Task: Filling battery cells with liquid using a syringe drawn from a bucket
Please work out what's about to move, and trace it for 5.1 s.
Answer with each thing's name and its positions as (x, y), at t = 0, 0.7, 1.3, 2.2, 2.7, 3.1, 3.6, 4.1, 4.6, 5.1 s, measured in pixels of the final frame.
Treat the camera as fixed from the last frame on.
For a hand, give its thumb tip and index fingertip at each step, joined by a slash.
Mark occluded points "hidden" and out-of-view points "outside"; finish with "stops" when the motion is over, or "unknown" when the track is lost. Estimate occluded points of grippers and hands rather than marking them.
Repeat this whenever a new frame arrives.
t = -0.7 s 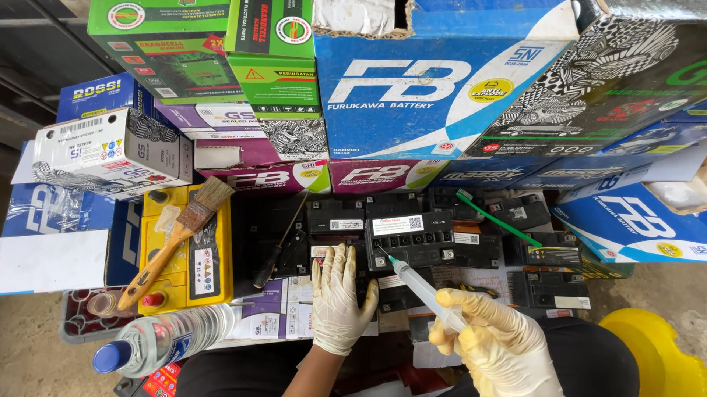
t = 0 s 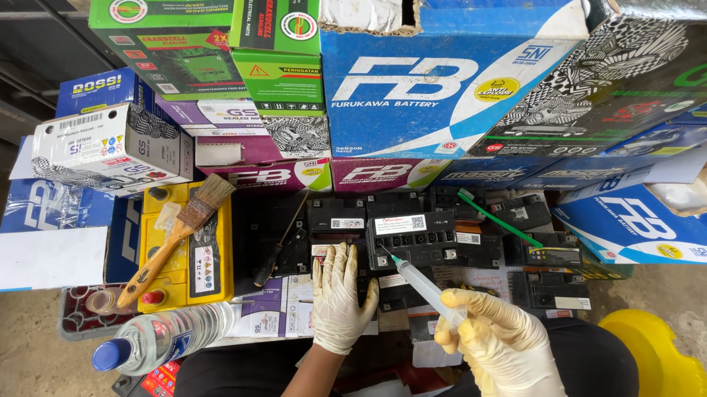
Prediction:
clear plastic syringe with needle: (429, 293) (451, 239) (446, 194) (430, 181) (485, 252) (439, 319) (424, 338) (416, 328) (413, 325) (414, 321)
left hand: (373, 281)/(353, 248) (372, 281)/(353, 248) (371, 280)/(354, 247) (371, 280)/(354, 247) (369, 289)/(344, 253) (378, 332)/(398, 295) (401, 304)/(427, 322) (395, 279)/(421, 300) (392, 276)/(419, 298) (390, 271)/(418, 291)
right hand: (472, 332)/(448, 300) (496, 230)/(470, 208) (476, 160)/(448, 140) (443, 164)/(411, 169) (546, 245)/(527, 229) (488, 368)/(485, 347) (445, 369)/(424, 369) outside/(416, 345) (426, 396)/(413, 340) (431, 383)/(410, 337)

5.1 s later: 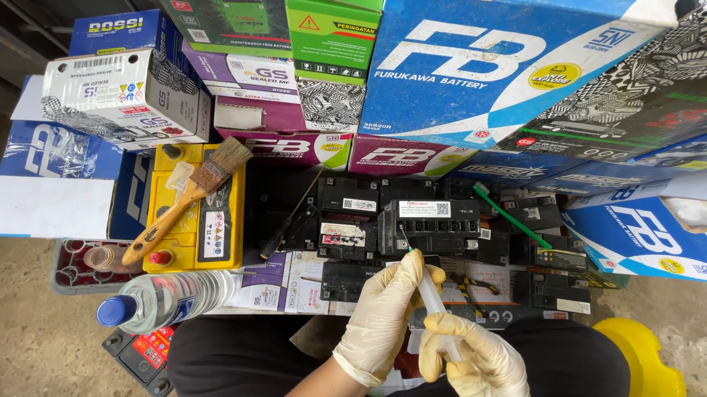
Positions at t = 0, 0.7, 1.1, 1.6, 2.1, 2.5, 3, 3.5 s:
clear plastic syringe with needle: (434, 305) (464, 257) (482, 216) (478, 200) (471, 186) (466, 171) (470, 167) (464, 167)
left hand: (414, 254)/(438, 276) (405, 285)/(428, 288) (358, 286)/(365, 276) (334, 267)/(312, 244) (344, 266)/(314, 239) stops
right hand: (447, 368)/(428, 321) (483, 285)/(475, 239) (527, 215)/(501, 179) (523, 186)/(498, 152) (501, 177)/(482, 125) (484, 160)/(453, 146) (496, 150)/(457, 151) (484, 162)/(447, 152)

